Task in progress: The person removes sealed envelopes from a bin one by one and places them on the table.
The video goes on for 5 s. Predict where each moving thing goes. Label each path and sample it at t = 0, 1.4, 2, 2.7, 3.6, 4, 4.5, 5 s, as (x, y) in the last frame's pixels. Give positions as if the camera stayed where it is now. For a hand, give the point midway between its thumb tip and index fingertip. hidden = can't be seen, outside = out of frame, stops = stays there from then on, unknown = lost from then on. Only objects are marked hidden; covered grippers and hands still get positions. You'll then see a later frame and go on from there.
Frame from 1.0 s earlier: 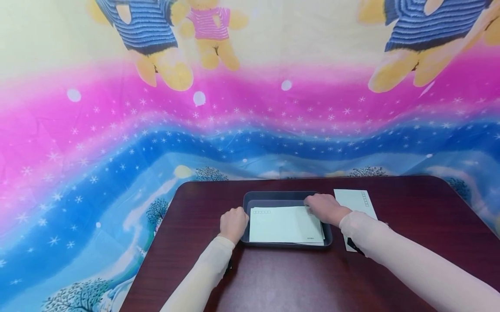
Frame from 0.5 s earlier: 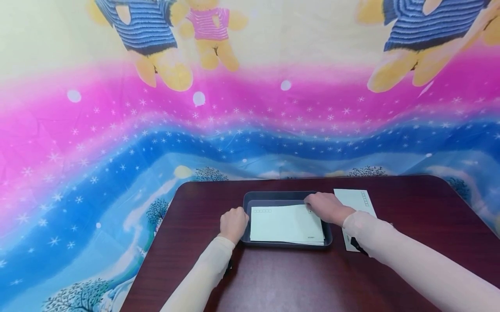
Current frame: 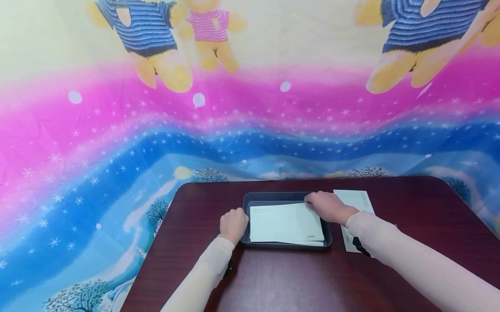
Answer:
pale green envelope: (286, 223) (289, 220) (292, 216) (299, 213) (311, 207) (313, 205) (322, 205) (329, 199)
right hand: (311, 209) (319, 207) (319, 205) (327, 203) (341, 199) (345, 199) (353, 199) (362, 196)

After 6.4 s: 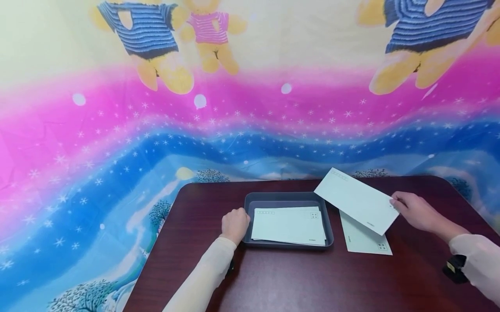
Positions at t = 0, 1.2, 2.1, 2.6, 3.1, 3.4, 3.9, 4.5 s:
pale green envelope: (357, 200) (367, 205) (367, 217) (365, 220) stops
right hand: (393, 204) (403, 216) (404, 240) (398, 247) (394, 249) stops

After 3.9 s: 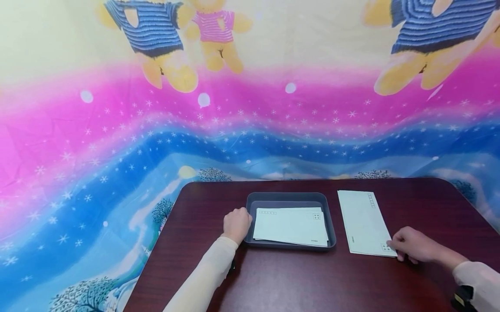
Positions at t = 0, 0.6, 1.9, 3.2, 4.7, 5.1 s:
right hand: (396, 252) (396, 252) (394, 247) (380, 236) (347, 224) (340, 222)

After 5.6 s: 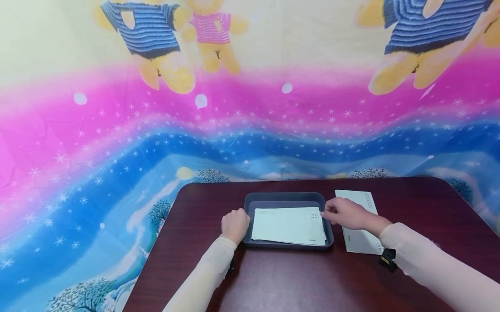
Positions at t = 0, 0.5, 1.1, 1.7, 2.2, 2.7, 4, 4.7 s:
right hand: (328, 218) (321, 217) (313, 216) (308, 217) (310, 220) (307, 218) (312, 217) (317, 212)

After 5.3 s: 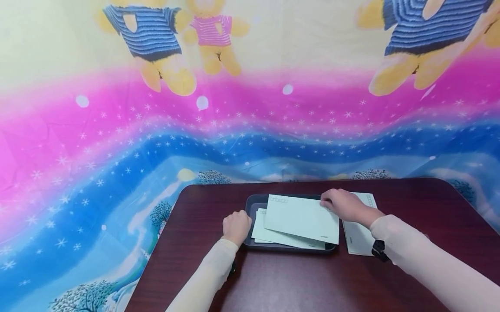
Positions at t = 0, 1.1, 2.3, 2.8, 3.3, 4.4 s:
pale green envelope: (302, 218) (314, 210) (346, 209) (357, 211) (364, 212) (384, 214)
right hand: (325, 208) (343, 203) (377, 206) (387, 210) (396, 214) (418, 221)

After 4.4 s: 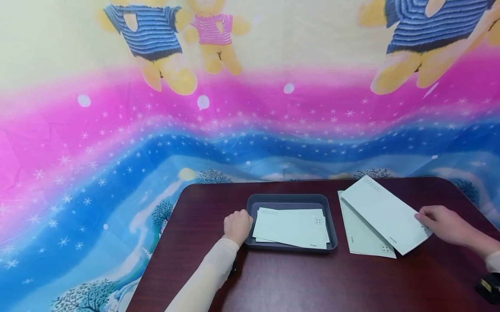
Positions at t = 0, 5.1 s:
pale green envelope: (386, 213) (416, 228)
right hand: (421, 221) (440, 238)

